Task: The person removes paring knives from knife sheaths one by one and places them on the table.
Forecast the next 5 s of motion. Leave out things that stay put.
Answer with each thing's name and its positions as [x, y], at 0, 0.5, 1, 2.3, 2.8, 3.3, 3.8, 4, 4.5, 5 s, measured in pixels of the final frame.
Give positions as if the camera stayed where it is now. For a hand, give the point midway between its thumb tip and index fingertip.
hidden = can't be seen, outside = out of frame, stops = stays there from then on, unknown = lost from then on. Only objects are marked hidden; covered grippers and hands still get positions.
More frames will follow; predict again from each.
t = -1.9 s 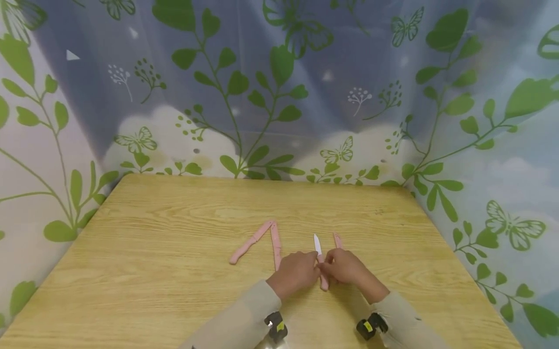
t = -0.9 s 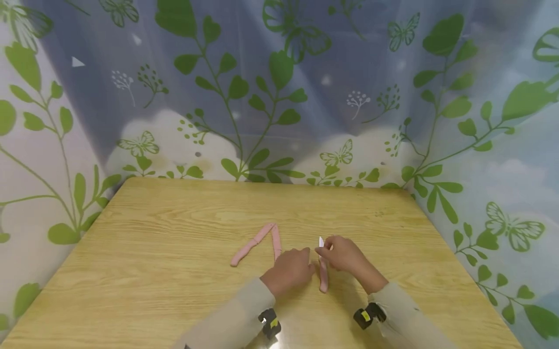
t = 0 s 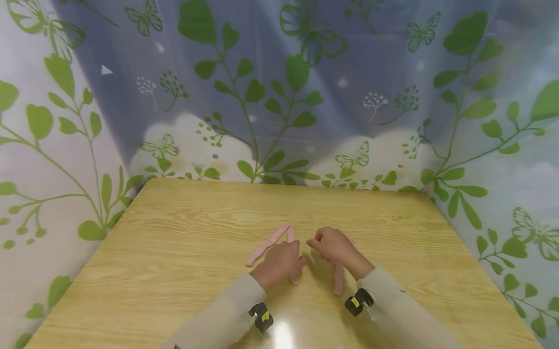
pink-handled paring knife: [295, 280] [294, 264] [293, 261] [296, 254] [296, 248] [294, 248] [296, 248] stops
pink knife sheath: [291, 236] [291, 236] [291, 237] [298, 235] [295, 225] [295, 223] [296, 224] stops
right hand: [310, 242] [304, 239] [296, 243] [297, 241] [293, 232] [294, 224] [295, 221] [295, 220] [295, 220] [297, 225]

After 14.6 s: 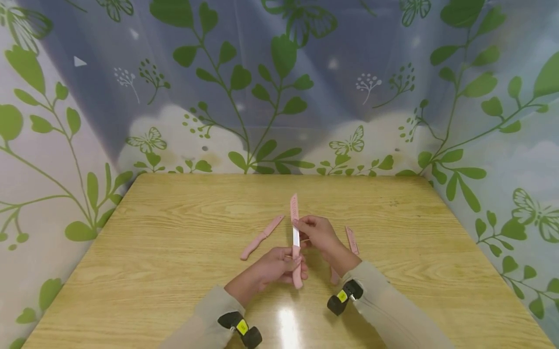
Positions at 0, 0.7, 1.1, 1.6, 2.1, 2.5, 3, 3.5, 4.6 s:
pink-handled paring knife: [296, 251] [298, 253] [299, 255] [301, 258] [302, 262] [303, 264] [301, 261] [301, 260] [293, 256]
pink knife sheath: [294, 210] [294, 212] [300, 212] [303, 215] [306, 214] [310, 214] [313, 221] [315, 227] [310, 243]
left hand: [304, 256] [305, 259] [305, 261] [306, 265] [308, 267] [308, 269] [306, 266] [302, 263] [292, 259]
right hand: [293, 221] [295, 219] [297, 219] [301, 216] [304, 215] [308, 213] [312, 220] [313, 225] [309, 238]

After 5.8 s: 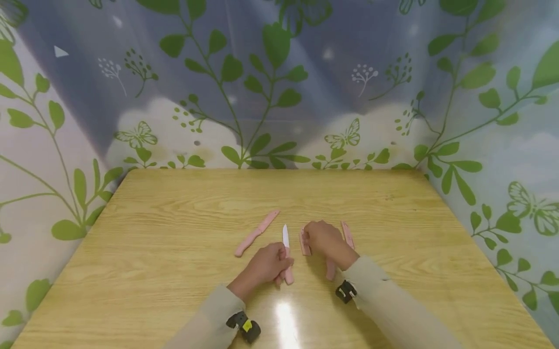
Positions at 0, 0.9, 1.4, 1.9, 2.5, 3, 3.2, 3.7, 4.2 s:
pink knife sheath: [269, 220] [269, 220] [269, 220] [269, 220] [261, 229] stops
left hand: [288, 257] [286, 258] [273, 237] [257, 225] [254, 227] [252, 232] [252, 234] [254, 240] [257, 241]
right hand: [307, 239] [308, 238] [303, 233] [283, 225] [262, 225] [261, 223] [259, 225] [262, 224] [267, 221]

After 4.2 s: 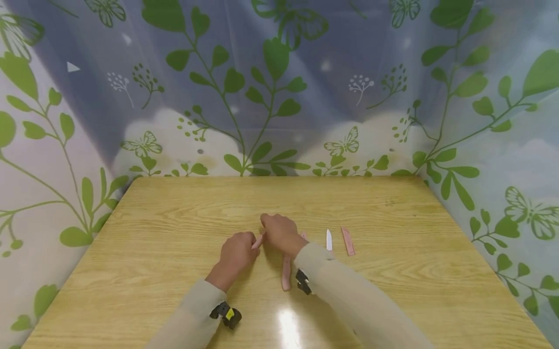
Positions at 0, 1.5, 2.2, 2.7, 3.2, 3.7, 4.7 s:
pink-handled paring knife: [257, 243] [272, 234] [273, 236] [273, 236] [273, 239] [280, 246] [279, 244]
pink knife sheath: [261, 238] [276, 211] [276, 214] [277, 214] [277, 217] [282, 223] [282, 221]
left hand: [259, 246] [276, 237] [279, 240] [281, 239] [281, 243] [287, 251] [286, 252]
right hand: [268, 227] [274, 207] [274, 209] [276, 210] [275, 213] [280, 219] [279, 217]

